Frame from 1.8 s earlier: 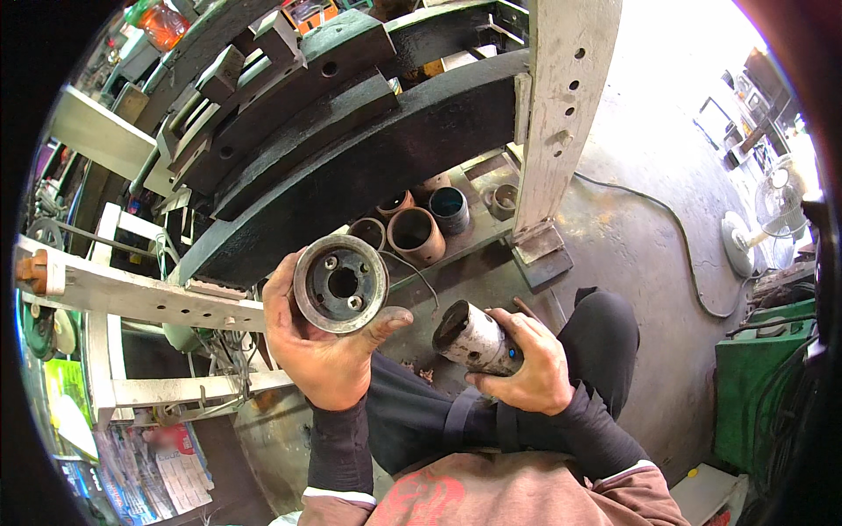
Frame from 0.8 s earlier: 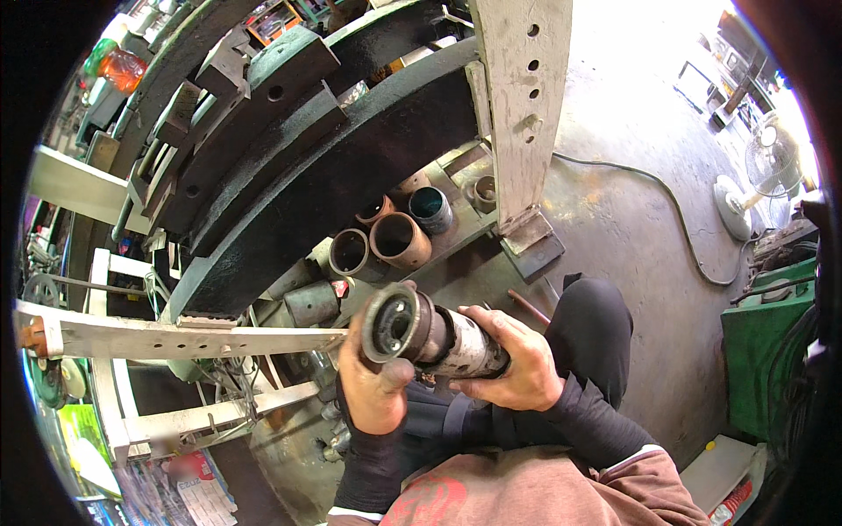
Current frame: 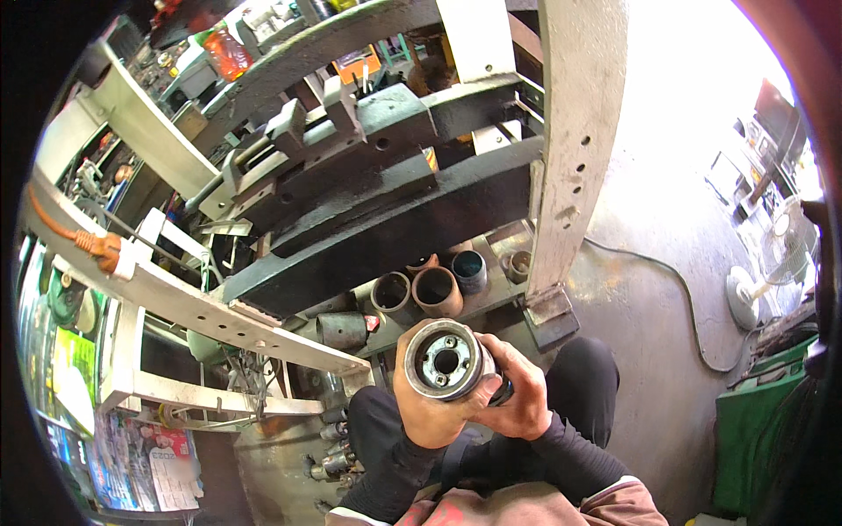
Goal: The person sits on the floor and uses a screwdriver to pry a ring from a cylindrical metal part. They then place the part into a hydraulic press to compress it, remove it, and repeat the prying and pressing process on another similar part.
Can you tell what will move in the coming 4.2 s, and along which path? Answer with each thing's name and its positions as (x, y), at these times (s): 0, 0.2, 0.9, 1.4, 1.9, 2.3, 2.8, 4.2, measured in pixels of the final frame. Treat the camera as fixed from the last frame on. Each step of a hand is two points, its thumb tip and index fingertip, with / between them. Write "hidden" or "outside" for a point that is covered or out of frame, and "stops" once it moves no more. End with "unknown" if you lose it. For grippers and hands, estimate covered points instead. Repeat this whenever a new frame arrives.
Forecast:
round grooved steel pulley: (443, 359) (430, 350) (276, 38) (275, 42) (274, 47) (273, 50) (267, 51) (277, 46)
perforated whitish metal sleeve: (484, 373) (477, 369) (311, 83) stops
short steel press pin: hidden hidden hidden (500, 373) (494, 358) (486, 337) outside (224, 18)
left hand: (497, 384)/(447, 329) (491, 368)/(434, 309) (312, 25)/(280, 26) unknown
right hand: (465, 403)/(478, 335) (450, 391)/(468, 318) (465, 374)/(467, 355) (507, 391)/(508, 386) (508, 434)/(511, 432) (492, 355)/(489, 333) outside outside

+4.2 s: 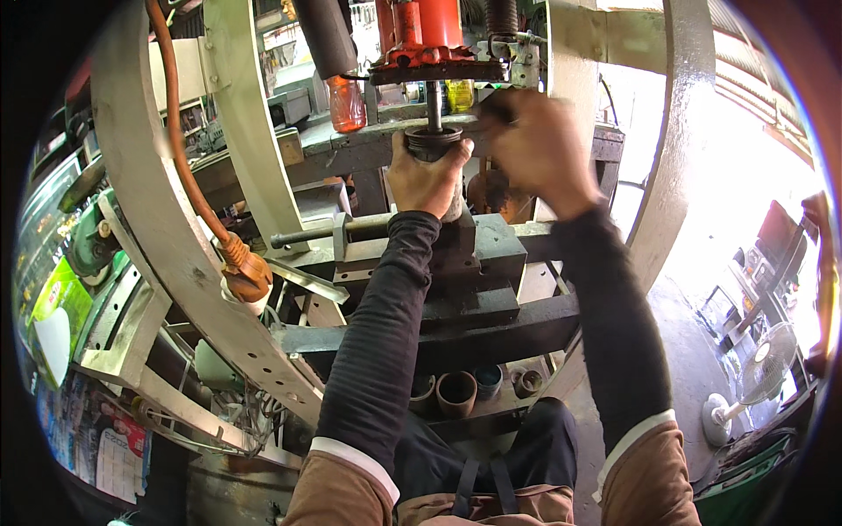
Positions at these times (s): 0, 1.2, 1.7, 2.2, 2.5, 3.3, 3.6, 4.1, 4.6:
round grooved steel pulley: (433, 139) (435, 133) (434, 130) (427, 131) (428, 127) (439, 124) (430, 132) (448, 130) (448, 130)
perforated whitish metal sleeve: (450, 197) (438, 178) (436, 168) (430, 169) (431, 162) (458, 180) (448, 188) stops
left hand: (470, 142)/(431, 133) (332, 187)/(304, 183) (316, 205)/(312, 223) (311, 207)/(306, 226) (320, 193)/(309, 198) (477, 135)/(437, 130) (471, 140)/(407, 122) (445, 92)/(425, 98) (447, 104)/(432, 107)
right hand: (474, 106)/(488, 106) (476, 178)/(492, 154) (422, 192)/(434, 184) (415, 194)/(426, 184) (419, 190)/(433, 179) outside (458, 12)/outside (487, 46)/(496, 44) outside

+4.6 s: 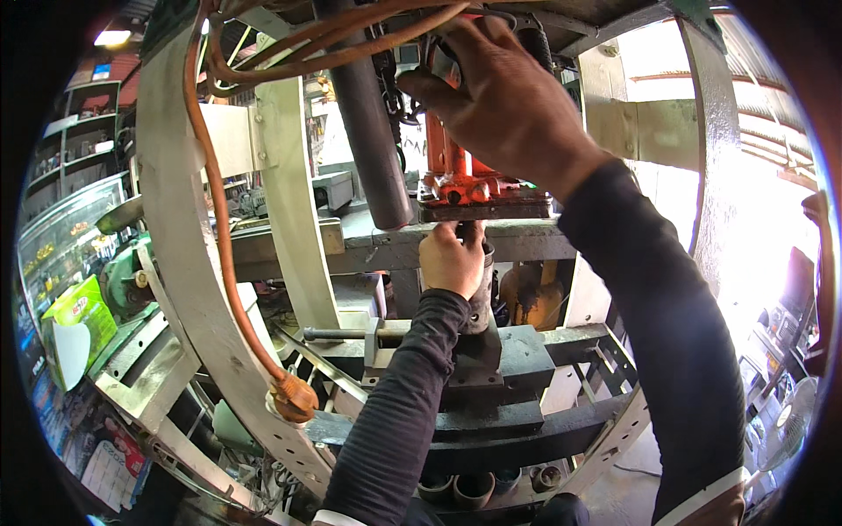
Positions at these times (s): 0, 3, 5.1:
round grooved steel pulley: (485, 251) (480, 244) (397, 196)
left hand: (482, 216)/(467, 217) (502, 221)/(467, 214) (406, 165)/(406, 166)
right hand: (429, 70)/(440, 48) (437, 53)/(453, 54) outside

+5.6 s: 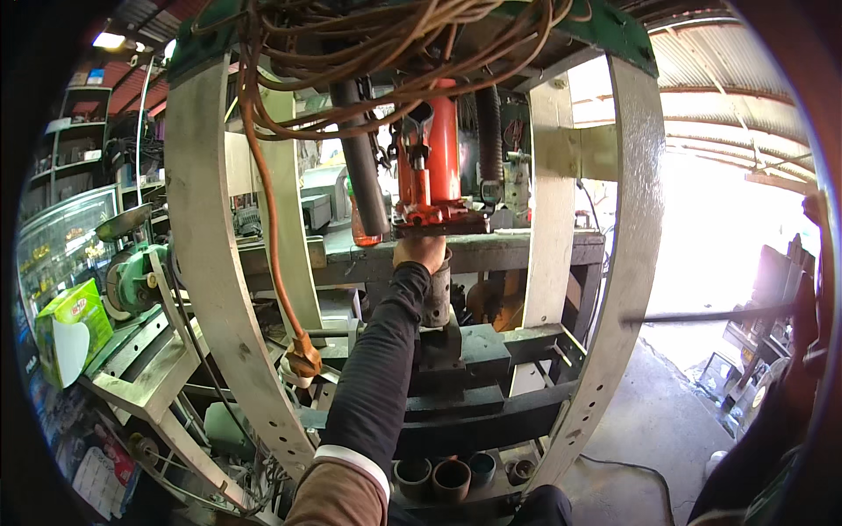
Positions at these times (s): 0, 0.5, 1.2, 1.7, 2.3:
long red jack handle: hidden hidden (451, 40) (398, 174) (431, 84)
left hand: (437, 231)/(429, 223) (442, 231)/(435, 223) (445, 231)/(438, 225) (454, 233)/(441, 240) (453, 222)/(439, 229)

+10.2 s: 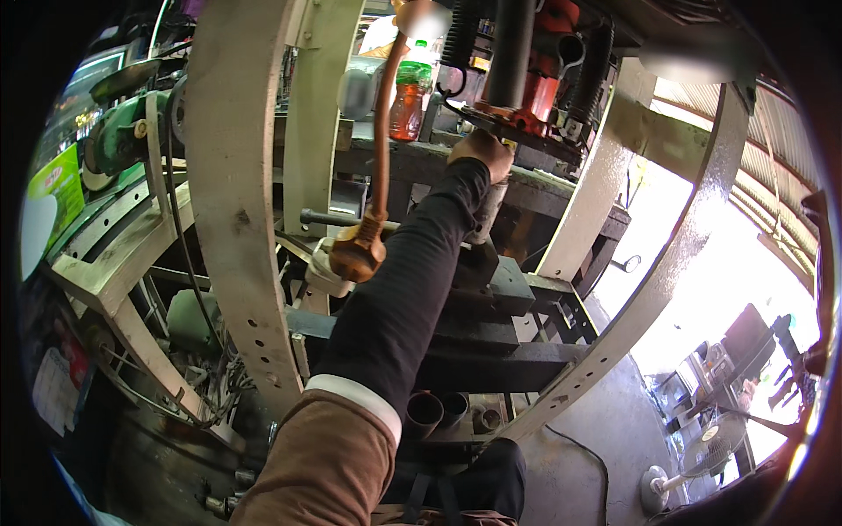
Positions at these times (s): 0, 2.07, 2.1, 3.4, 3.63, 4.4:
round grooved steel pulley: hidden (442, 170) (437, 167) (463, 408) (482, 451) (448, 486)
perforated whitish metal sleeve: (487, 210) (456, 209) (452, 206) (446, 448) (471, 484) (460, 506)
small rusty yellow and black metal part: hidden hidden hidden (540, 508) (526, 502) (528, 459)
left hand: (506, 144)/(491, 138) (434, 135)/(434, 143) (430, 135)/(433, 141) (475, 396)/(483, 402) (483, 437)/(496, 441) (447, 472)/(458, 476)
right hand: (780, 404)/(775, 426) (457, 251)/(474, 216) (463, 248)/(475, 211) (526, 508)/(534, 509) (516, 503)/(527, 502) (521, 496)/(539, 481)

